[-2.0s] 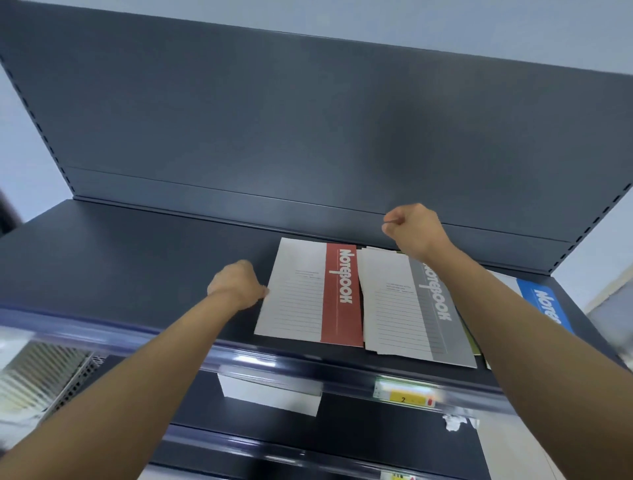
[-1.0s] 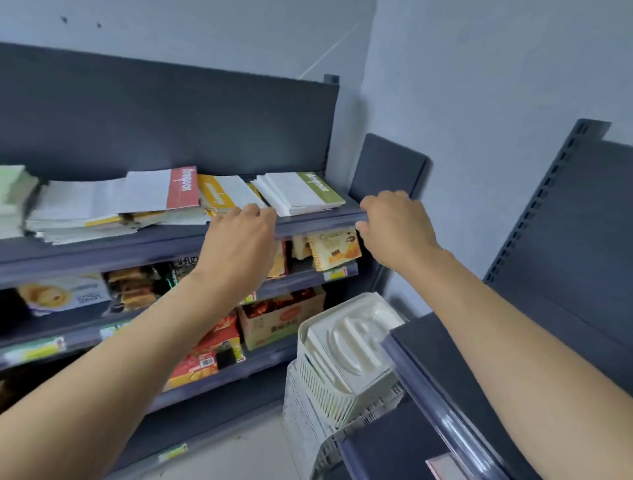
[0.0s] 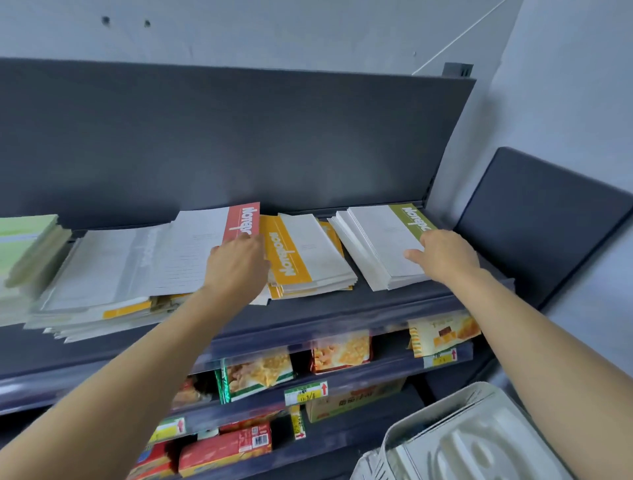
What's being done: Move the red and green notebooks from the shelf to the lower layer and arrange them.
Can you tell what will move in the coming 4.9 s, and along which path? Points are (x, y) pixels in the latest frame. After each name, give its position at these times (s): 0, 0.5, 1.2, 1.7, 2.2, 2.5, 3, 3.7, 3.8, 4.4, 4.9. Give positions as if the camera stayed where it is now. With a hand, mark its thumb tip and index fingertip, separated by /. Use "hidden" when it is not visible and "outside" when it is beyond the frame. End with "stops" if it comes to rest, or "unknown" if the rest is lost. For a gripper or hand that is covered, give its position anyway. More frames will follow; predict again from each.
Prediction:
red-striped notebook: (203, 247) (218, 249) (279, 209) (323, 202) (375, 200) (465, 286) hidden hidden hidden hidden hidden
green-striped notebook: (396, 238) (396, 238) (407, 241) (425, 235) (507, 229) outside hidden hidden hidden hidden hidden
left hand: (264, 254)/(257, 245) (203, 260)/(165, 266) (246, 214)/(233, 210) (293, 203)/(282, 197) (331, 203)/(328, 196) (402, 276)/(406, 229) unknown
right hand: (407, 247)/(426, 249) (362, 234)/(382, 233) (406, 244)/(450, 237) (474, 231)/(476, 231) (591, 257)/(571, 236) outside unknown

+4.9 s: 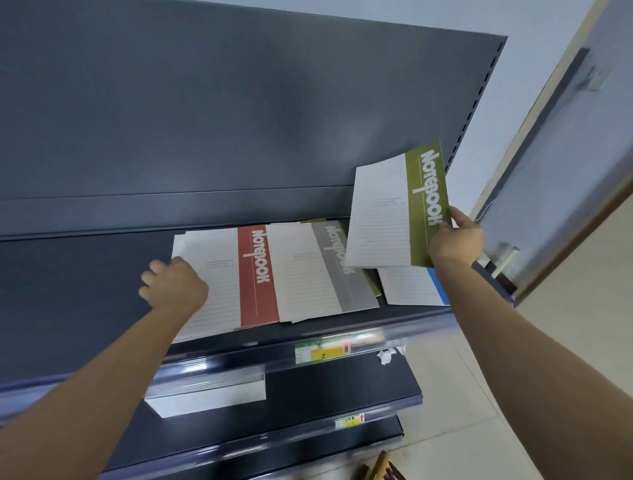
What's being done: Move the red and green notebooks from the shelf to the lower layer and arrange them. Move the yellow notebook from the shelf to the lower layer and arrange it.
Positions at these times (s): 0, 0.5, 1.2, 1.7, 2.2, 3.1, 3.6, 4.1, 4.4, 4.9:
green-striped notebook: (398, 211) (321, 255) (288, 272) stops
left hand: (187, 285)/(173, 270) (207, 268)/(204, 249) outside unknown
right hand: (448, 227)/(444, 207) (367, 249)/(365, 245) outside unknown

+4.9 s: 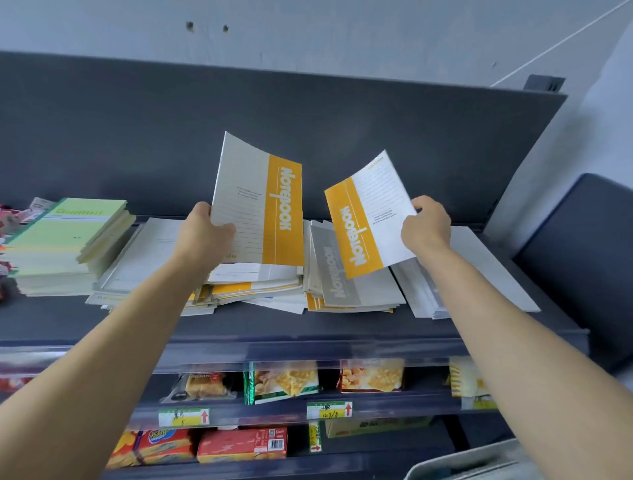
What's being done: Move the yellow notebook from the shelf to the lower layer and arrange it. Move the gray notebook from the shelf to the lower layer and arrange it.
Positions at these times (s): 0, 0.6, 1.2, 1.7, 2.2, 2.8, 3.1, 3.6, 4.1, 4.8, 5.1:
yellow-striped notebook: (257, 205) (340, 217) hidden hidden hidden hidden hidden hidden hidden hidden hidden
yellow-striped notebook: (371, 215) (489, 263) hidden hidden hidden hidden hidden hidden hidden hidden hidden
left hand: (226, 222)/(222, 216) (304, 225)/(300, 222) unknown
right hand: (421, 222)/(407, 213) (596, 318)/(579, 286) unknown

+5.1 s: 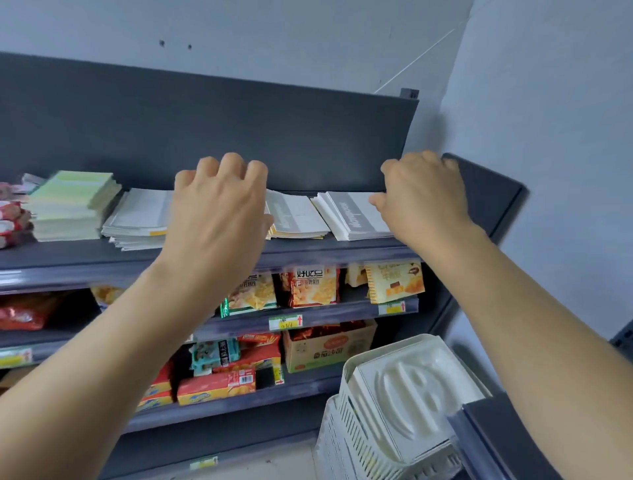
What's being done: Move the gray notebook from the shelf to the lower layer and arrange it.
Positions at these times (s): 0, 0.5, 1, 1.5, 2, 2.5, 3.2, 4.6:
gray-striped notebook: (358, 214) (358, 214) (364, 211) (365, 210) (358, 174) (354, 177) (344, 165) outside
gray-striped notebook: (294, 213) (294, 213) (294, 213) (294, 213) (294, 213) (294, 214) (284, 190) (566, 406)
left hand: (257, 219)/(244, 189) (313, 185)/(304, 168) (311, 191)/(305, 178) (316, 200)/(309, 189) (297, 221)/(272, 216) (288, 225)/(268, 213) (268, 203)/(264, 197) (485, 392)/(478, 368)
right hand: (391, 186)/(397, 187) (378, 196)/(393, 198) (374, 220)/(395, 223) (397, 216)/(400, 210) (390, 179)/(389, 175) (384, 179)/(384, 176) (374, 168)/(374, 166) unknown

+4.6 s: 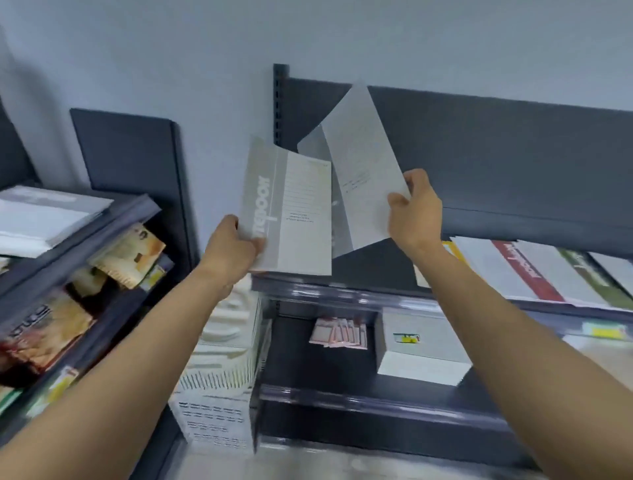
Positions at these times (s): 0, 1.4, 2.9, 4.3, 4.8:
gray-striped notebook: (356, 170) (524, 193) (562, 199) (585, 205) (534, 259)
gray-striped notebook: (288, 211) (411, 251) (395, 275) stops
left hand: (262, 238)/(251, 232) (394, 214)/(403, 217) (459, 201)/(463, 199) (468, 195)/(471, 196) (466, 206)/(466, 208)
right hand: (398, 191)/(400, 182) (547, 186)/(541, 183) (575, 165)/(548, 178) (547, 161)/(523, 168) (490, 225)/(468, 227)

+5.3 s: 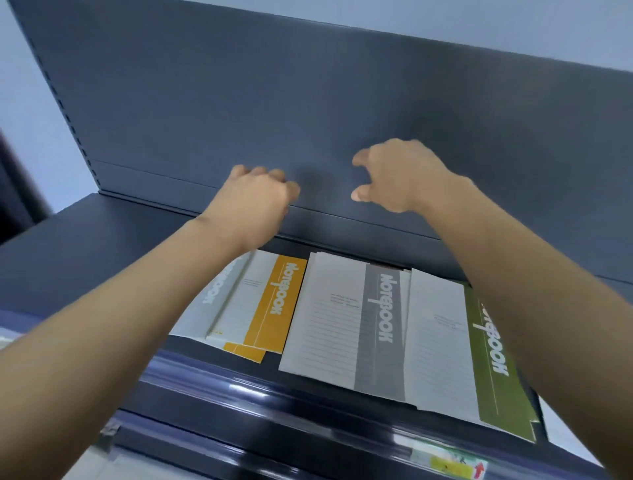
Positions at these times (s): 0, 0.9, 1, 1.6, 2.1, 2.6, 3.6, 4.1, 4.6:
right hand: (352, 189)/(360, 166) outside unknown

